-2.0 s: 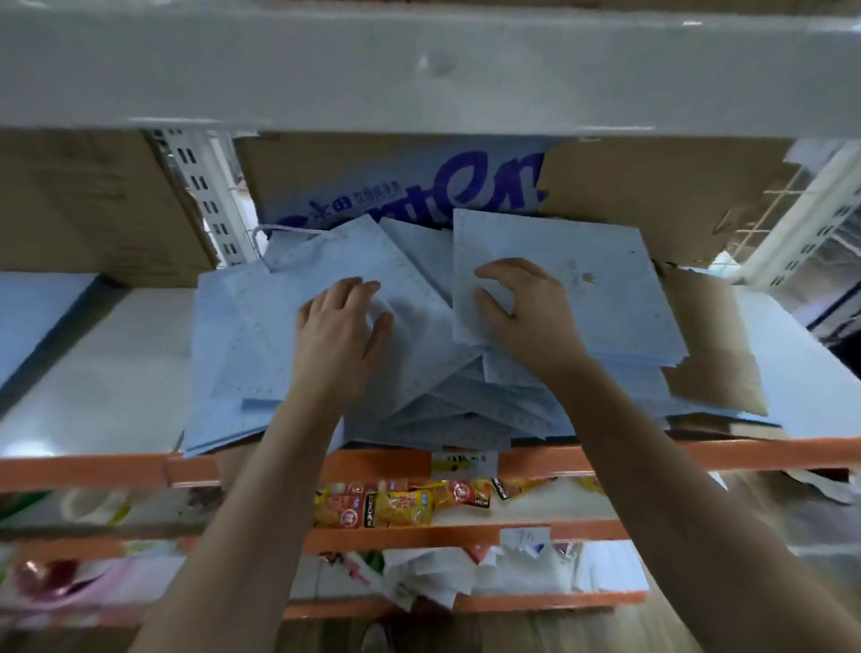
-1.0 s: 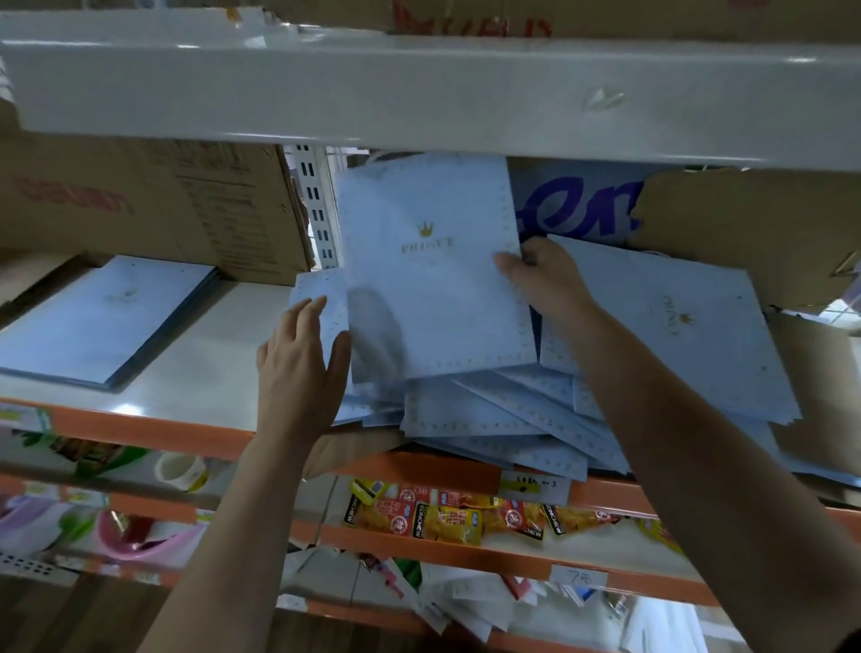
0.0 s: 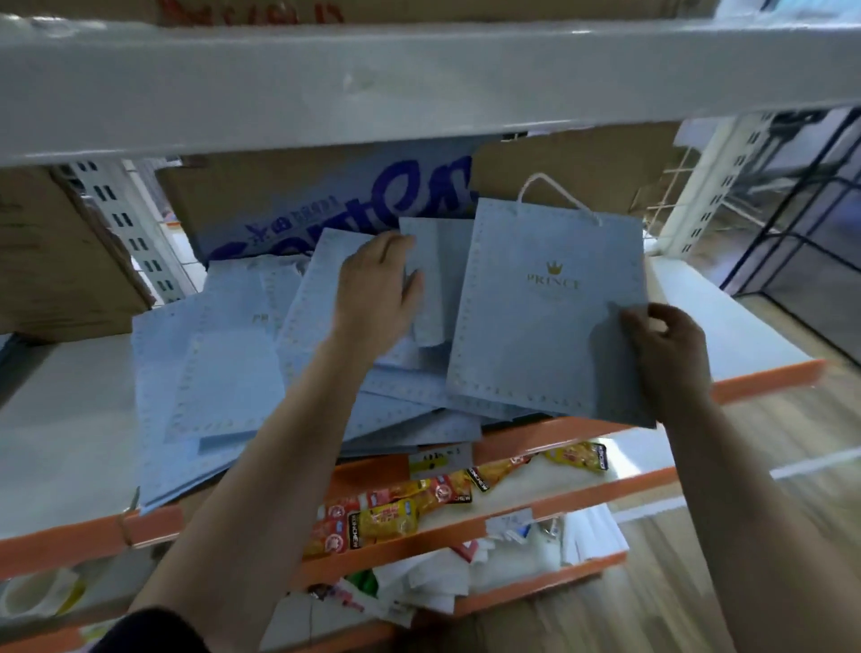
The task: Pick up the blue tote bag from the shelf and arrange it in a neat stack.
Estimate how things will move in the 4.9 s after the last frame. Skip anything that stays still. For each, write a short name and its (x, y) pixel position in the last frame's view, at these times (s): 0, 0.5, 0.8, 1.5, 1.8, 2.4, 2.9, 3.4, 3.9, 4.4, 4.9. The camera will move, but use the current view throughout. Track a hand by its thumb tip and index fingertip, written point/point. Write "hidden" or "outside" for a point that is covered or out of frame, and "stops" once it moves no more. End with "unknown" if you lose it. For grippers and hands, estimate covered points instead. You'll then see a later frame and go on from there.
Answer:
blue PRINCE bag with raised white handle: (552, 312) (597, 359) (569, 346) (521, 303) (509, 299) (471, 286) (213, 358) outside outside outside outside
blue PRINCE paper bag: (437, 276) (478, 291) (451, 310) (416, 317) (407, 323) (328, 283) outside outside outside outside outside
left hand: (417, 271)/(404, 240) (477, 245)/(443, 221) (454, 265)/(425, 254) (415, 277)/(391, 287) (425, 285)/(392, 298) (271, 288)/(267, 302) outside outside outside outside outside
right hand: (622, 308)/(627, 305) (653, 372)/(675, 366) (619, 356)/(646, 348) (571, 305)/(597, 298) (558, 297)/(583, 288) (534, 277)/(546, 269) (294, 330)/(311, 325) (64, 411)/(90, 396) outside/(35, 385) (61, 405)/(103, 392) outside/(7, 425)

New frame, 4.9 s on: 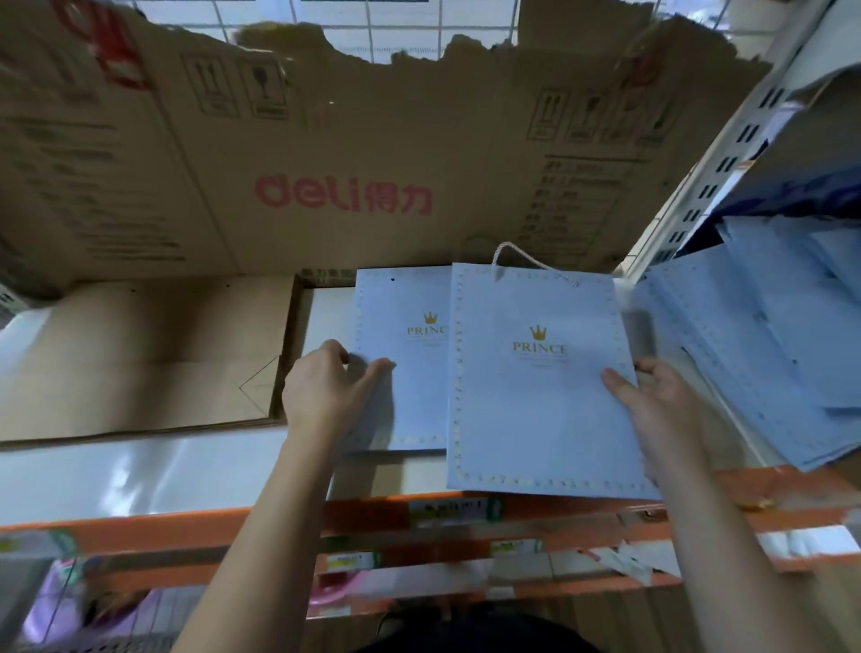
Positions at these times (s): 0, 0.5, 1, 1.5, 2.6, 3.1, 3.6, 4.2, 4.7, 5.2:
blue PRINCE bag with raised white handle: (541, 380) (474, 354) (446, 352) (442, 354) (374, 340) stops
blue PRINCE paper bag: (406, 357) (325, 392) (325, 392) (325, 392) hidden hidden hidden hidden hidden hidden
left hand: (389, 352)/(346, 364) (328, 385)/(324, 371) (311, 417)/(307, 403) (310, 420)/(303, 405) (683, 378)/(674, 358) outside outside outside outside outside
right hand: (602, 369)/(617, 366) (531, 348)/(541, 334) (492, 364)/(512, 351) (480, 458)/(493, 404) outside outside outside outside outside outside

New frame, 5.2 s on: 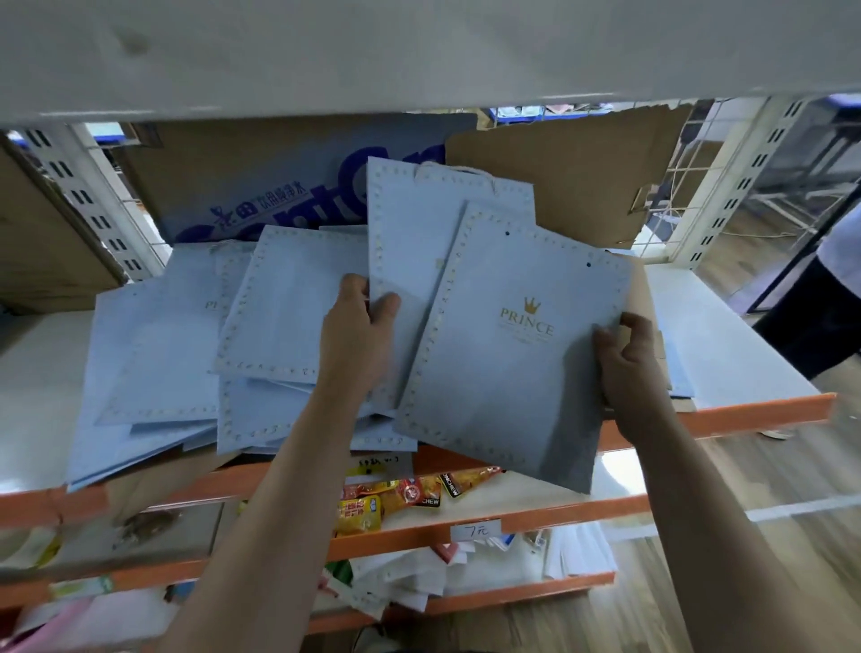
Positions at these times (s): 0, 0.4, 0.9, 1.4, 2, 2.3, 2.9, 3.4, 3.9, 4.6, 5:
blue PRINCE paper bag: (518, 343) (442, 336) (260, 354) (123, 389) (88, 374) (82, 381) (56, 409) outside outside outside outside
blue PRINCE paper bag: (420, 263) (285, 313) outside outside outside outside outside outside hidden hidden hidden
left hand: (391, 293)/(379, 297) (226, 323)/(213, 326) outside outside outside outside outside outside outside outside outside
right hand: (601, 322)/(609, 319) (506, 313)/(498, 327) (257, 319)/(275, 310) (81, 348)/(96, 344) (26, 324)/(56, 327) (17, 334)/(31, 336) outside outside outside outside outside

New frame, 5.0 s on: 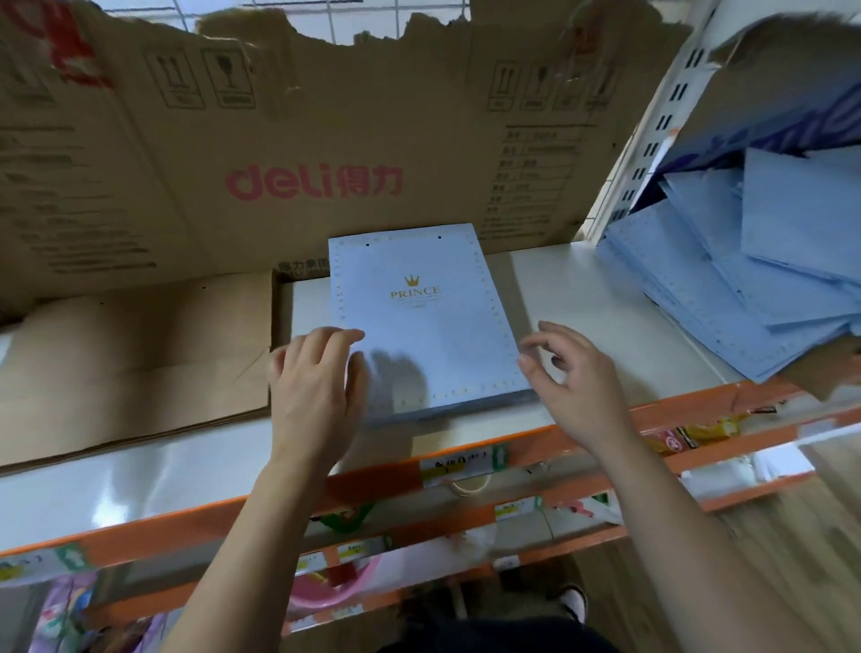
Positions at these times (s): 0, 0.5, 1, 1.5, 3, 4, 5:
blue PRINCE paper bag: (805, 215) (805, 215) (805, 215) (805, 215) (803, 281) (819, 277) (719, 393)
blue PRINCE paper bag: hidden outside outside outside outside outside (824, 274)
left hand: (352, 357)/(356, 342) (673, 314)/(664, 295) outside outside (851, 226)/(786, 255) (856, 218)/(820, 251) (766, 379)/(704, 411)
right hand: (520, 357)/(517, 347) (808, 329)/(799, 315) outside outside outside outside outside

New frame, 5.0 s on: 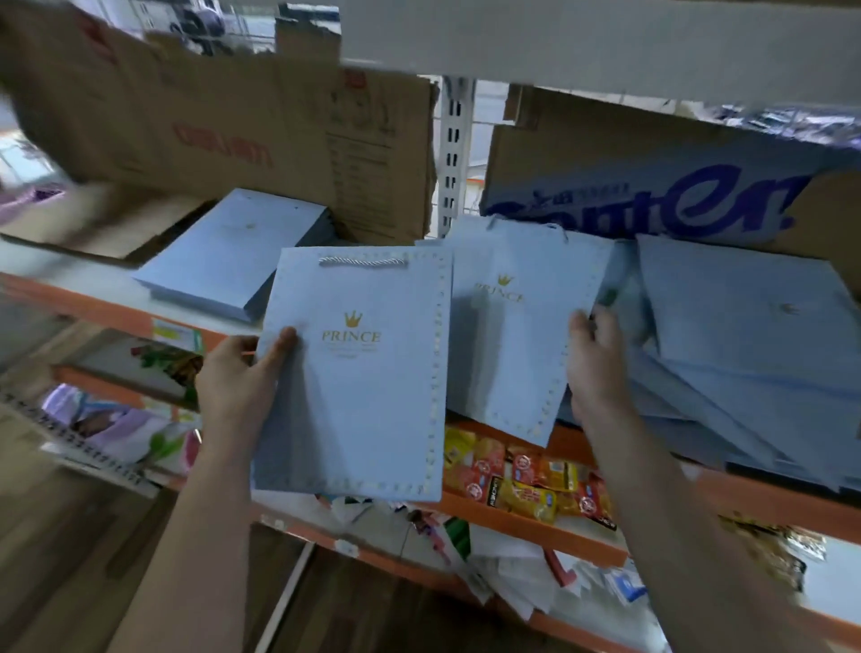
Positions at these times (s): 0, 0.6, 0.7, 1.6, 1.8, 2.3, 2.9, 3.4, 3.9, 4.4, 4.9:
blue PRINCE paper bag: (354, 370) (216, 343) (208, 329) (134, 256) (133, 242) (195, 228) (234, 246) (204, 232) (200, 233) (200, 233) hidden
blue PRINCE paper bag: (518, 323) (372, 319) (358, 308) (256, 252) (252, 252) (282, 261) hidden hidden hidden hidden hidden
left hand: (284, 323)/(269, 343) (144, 303)/(138, 313) (137, 289)/(132, 299) (68, 218)/(69, 232) (72, 204)/(76, 218) (148, 206)/(149, 215) (198, 227)/(184, 229) (156, 296)/(175, 227) (178, 250)/(194, 211) (311, 271)/(331, 254) (487, 344)/(499, 322)
right hand: (576, 310)/(566, 319) (412, 298)/(411, 307) (396, 285)/(395, 293) (272, 245)/(288, 232) (264, 247)/(283, 239) (288, 263)/(304, 264) (310, 295)/(306, 295) (195, 292)/(237, 271) (233, 273)/(248, 264) (375, 314)/(384, 302) (602, 435)/(610, 425)

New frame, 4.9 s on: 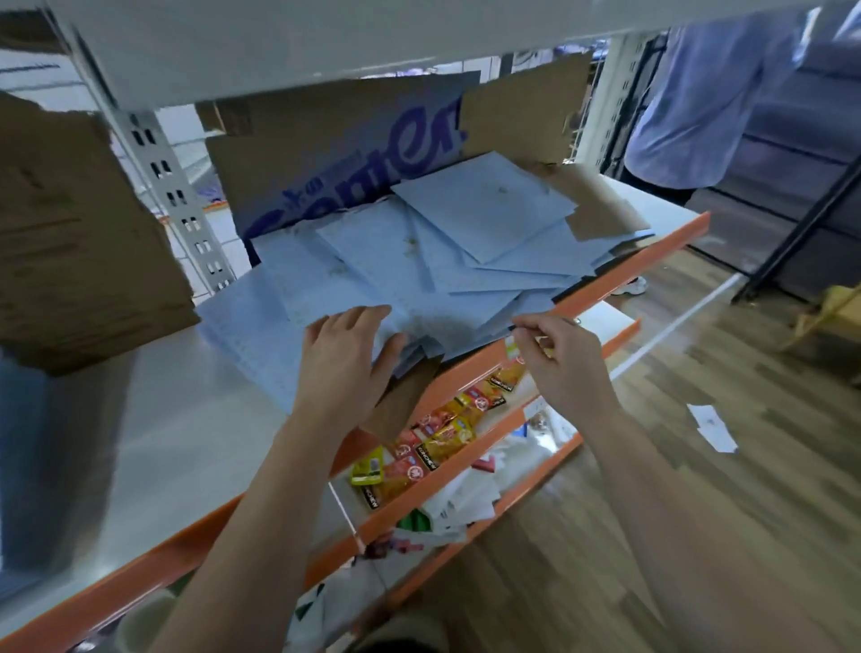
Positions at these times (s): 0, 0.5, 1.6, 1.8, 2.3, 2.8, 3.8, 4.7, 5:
blue PRINCE paper bag: (484, 205) (484, 205) (551, 234) (564, 249) (558, 256) (509, 266) (196, 445) (80, 453) (17, 463)
blue PRINCE paper bag: (538, 253) (538, 253) (538, 253) (520, 202) (523, 212) (479, 231) outside outside outside
left hand: (395, 335)/(383, 313) (438, 244)/(424, 230) (475, 214)/(454, 218) (491, 219)/(459, 208) (513, 235)/(472, 227) (447, 254)/(420, 263) outside outside outside
right hand: (519, 330)/(513, 322) (546, 243)/(546, 263) (607, 205)/(595, 205) (600, 222)/(608, 215) (597, 229)/(605, 221) (551, 214)/(558, 212) (220, 369)/(226, 368) (79, 388)/(101, 375) (43, 421)/(41, 400)

